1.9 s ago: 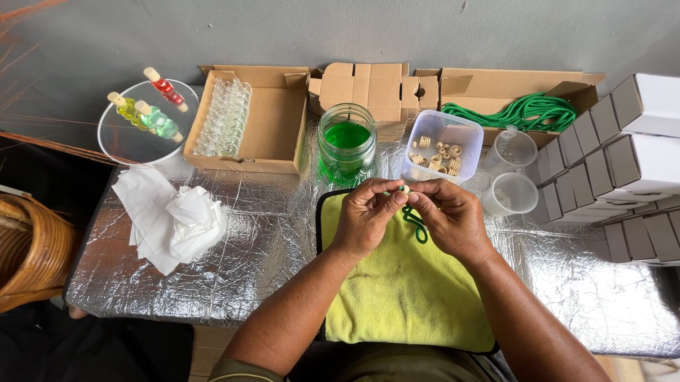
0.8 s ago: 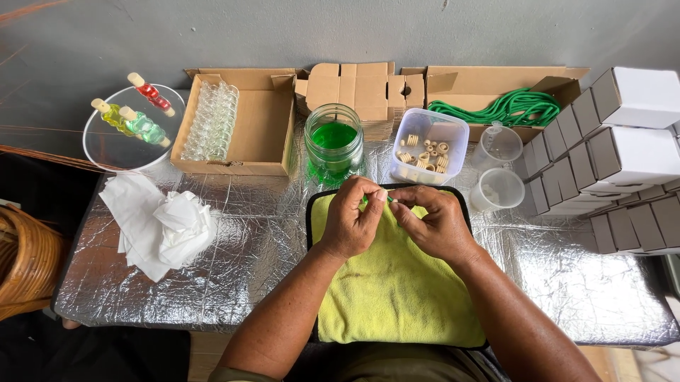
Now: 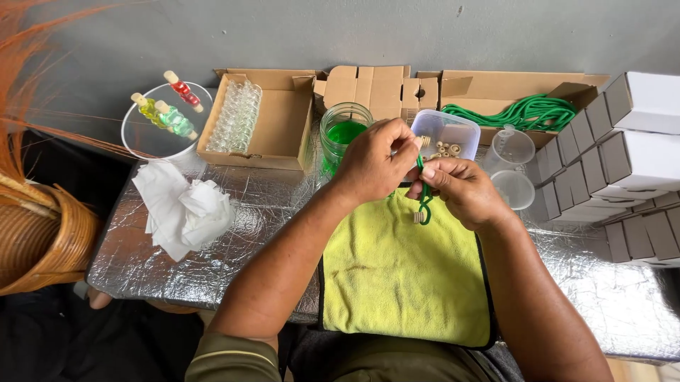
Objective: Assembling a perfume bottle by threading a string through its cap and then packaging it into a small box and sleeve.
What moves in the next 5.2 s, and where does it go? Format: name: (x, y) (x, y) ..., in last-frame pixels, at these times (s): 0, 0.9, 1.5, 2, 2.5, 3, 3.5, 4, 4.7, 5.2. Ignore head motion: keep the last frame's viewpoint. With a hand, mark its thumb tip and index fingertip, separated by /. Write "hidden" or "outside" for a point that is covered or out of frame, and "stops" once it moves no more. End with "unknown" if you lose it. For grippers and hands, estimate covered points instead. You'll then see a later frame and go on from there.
green cord: (424, 191) (428, 155) (417, 147) (409, 137) (400, 127) (406, 155) (429, 158) (435, 190) (440, 227) (414, 183)
wooden bottle cap: (418, 218) (423, 215) (418, 209) (415, 202) (415, 199) (418, 199) (411, 182) (409, 207) (400, 194) (395, 186)
left hand: (412, 143)/(407, 151) (422, 96)/(418, 104) (404, 76)/(395, 89) (389, 61)/(381, 72) (377, 46)/(369, 58) (393, 67)/(388, 52) (412, 200)/(401, 172) (408, 219)/(405, 198) (410, 253)/(411, 243) (389, 199)/(386, 184)
right hand: (420, 169)/(411, 178) (432, 173)/(417, 177) (427, 178)/(417, 186) (424, 182)/(412, 188) (419, 185)/(413, 196) (421, 187)/(411, 187) (428, 165)/(419, 166) (451, 194)/(434, 199) (413, 256)/(406, 234) (398, 184)/(396, 169)

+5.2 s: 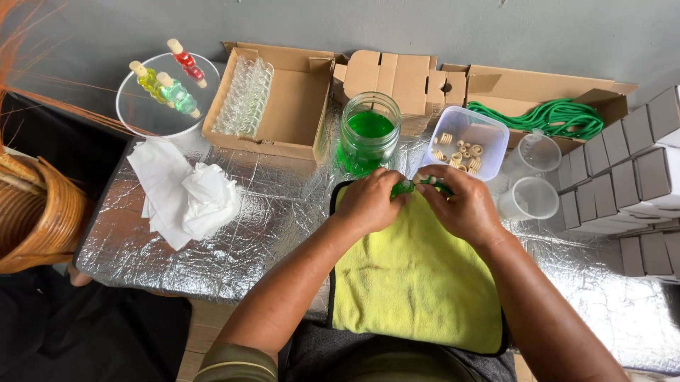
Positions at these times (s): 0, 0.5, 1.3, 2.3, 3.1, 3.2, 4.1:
green cord: (437, 185) (439, 194) (446, 194) (494, 157) (495, 157) (496, 158) (498, 170)
wooden bottle cap: (416, 186) (417, 185) (425, 185) (474, 113) (471, 125) (473, 124) (466, 128)
small green perfume bottle: (402, 189) (405, 193) (414, 192) (459, 122) (461, 135) (463, 135) (455, 139)
left hand: (406, 198)/(403, 181) (414, 202)/(405, 193) (411, 200)/(412, 188) (485, 134)/(471, 120) (473, 149)/(470, 141) (468, 147)/(474, 138) (471, 151)/(447, 136)
right hand: (419, 184)/(419, 168) (418, 194)/(417, 178) (428, 198)/(427, 180) (486, 122)/(483, 102) (479, 133)/(475, 117) (483, 130)/(477, 114) (475, 136)/(471, 120)

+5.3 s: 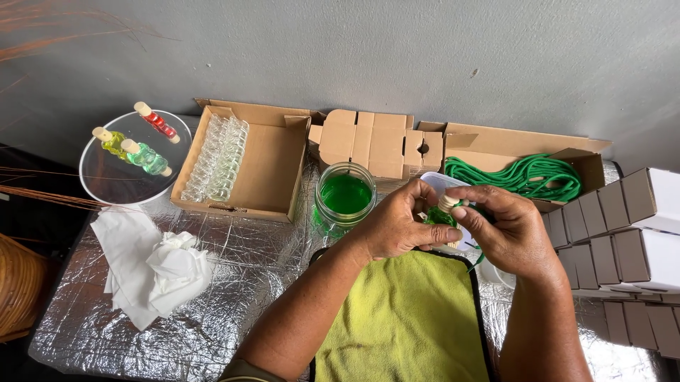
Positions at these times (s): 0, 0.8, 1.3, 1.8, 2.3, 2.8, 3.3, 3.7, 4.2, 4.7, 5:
green cord: (479, 257) (478, 257) (482, 252) (481, 253) (480, 233) (484, 213) (474, 219) (473, 221) (454, 252) (451, 283) (451, 283)
wooden bottle cap: (448, 203) (454, 196) (461, 200) (461, 202) (459, 200) (455, 200) (447, 213) (449, 214) (418, 259) (395, 268) (391, 268)
small green perfume bottle: (440, 218) (438, 209) (447, 216) (446, 212) (441, 209) (432, 202) (427, 203) (427, 206) (407, 270) (390, 274) (389, 281)
left hand: (454, 235)/(436, 209) (450, 221)/(432, 192) (439, 208)/(454, 206) (452, 228)/(450, 203) (460, 227)/(444, 197) (455, 212)/(433, 191) (440, 215)/(430, 194) (441, 218)/(438, 197) (425, 298)/(418, 248) (400, 283)/(388, 267) (371, 263)/(362, 258)
right hand: (455, 213)/(451, 196) (450, 205)/(454, 183) (462, 210)/(459, 185) (464, 211)/(462, 187) (457, 207)/(460, 183) (449, 207)/(458, 181) (438, 220)/(442, 193) (439, 217)/(443, 201) (438, 270)/(424, 242) (431, 273)/(424, 262) (413, 193)/(410, 183)

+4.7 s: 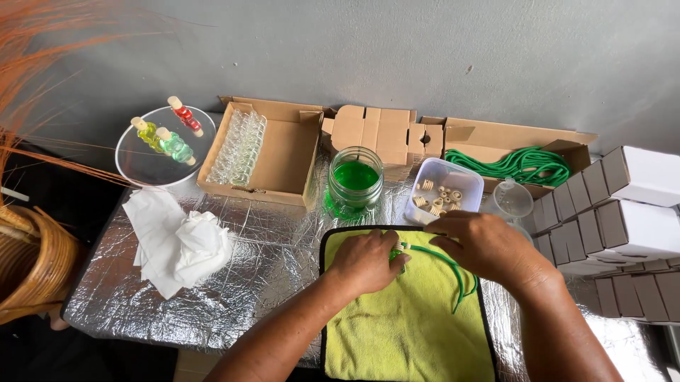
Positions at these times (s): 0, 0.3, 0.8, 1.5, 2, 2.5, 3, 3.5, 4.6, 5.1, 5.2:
wooden bottle cap: (401, 246) (386, 245) stops
small green perfume bottle: (395, 256) (383, 262) stops
foldable cardboard box blank: (377, 134) (377, 134) (377, 134) (371, 132) (370, 131) (370, 125) (364, 113) (383, 234) (378, 303) (378, 318) (378, 318)
left hand: (405, 255)/(394, 243) (380, 232)/(371, 229) (328, 138)/(318, 132) (339, 150)/(334, 142) (343, 146)/(335, 143) (344, 130)/(334, 128) (335, 97)/(325, 111) (344, 219)/(337, 193) (358, 298)/(354, 274) (362, 311)/(356, 288) (364, 311)/(358, 288)
right hand: (433, 241)/(427, 233) (417, 174)/(414, 165) (394, 161)/(394, 152) (394, 159)/(394, 151) (390, 160)/(391, 152) (388, 149)/(394, 148) (401, 120)/(403, 123) (440, 243)/(437, 247) (419, 255)/(411, 237) (399, 247)/(392, 235) (394, 241)/(390, 232)

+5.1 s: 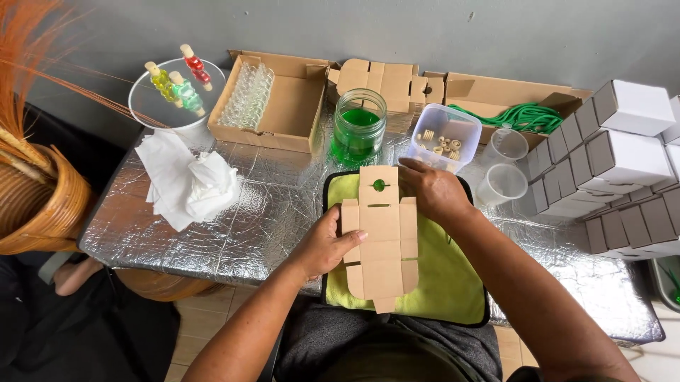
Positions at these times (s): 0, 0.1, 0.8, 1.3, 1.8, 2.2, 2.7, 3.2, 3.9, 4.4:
green cord: (448, 238) (445, 232) (420, 186) stops
foldable cardboard box blank: (380, 239) (380, 240) (387, 235) (405, 244) (405, 247) (405, 248) (405, 247) (404, 241) (405, 248) (406, 247)
left hand: (365, 232)/(360, 215) (367, 232)/(361, 215) (377, 220)/(371, 214) (373, 226)/(372, 205) (373, 231)/(377, 213) (371, 237)/(376, 212) (386, 233)/(390, 210) (397, 231)/(397, 210) stops
right hand: (400, 184)/(394, 174) (395, 179)/(392, 172) (421, 215)/(427, 184) (440, 221)/(437, 198) (409, 244)/(406, 231) (408, 246)/(405, 231) (407, 246)/(404, 231) (431, 236)/(431, 212) (448, 236)/(437, 223) (442, 231)/(430, 220)

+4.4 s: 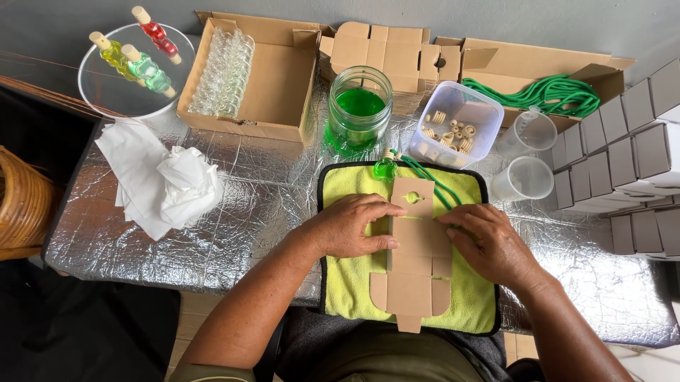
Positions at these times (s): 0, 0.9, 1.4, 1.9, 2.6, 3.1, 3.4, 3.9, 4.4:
left hand: (402, 244)/(402, 213) (401, 244)/(403, 213) (402, 244)/(403, 212) (402, 244)/(400, 207) (402, 243)/(402, 207) (394, 243)/(394, 206) (393, 244)/(383, 203) (397, 241)/(398, 198) (398, 242)/(396, 206)
right hand: (452, 232)/(439, 219) (458, 239)/(441, 217) (442, 235)/(426, 213) (448, 224)/(438, 188) (443, 220)/(431, 198) (446, 220)/(430, 195) (446, 222)/(430, 199) (443, 222)/(431, 213) (448, 227)/(435, 211)

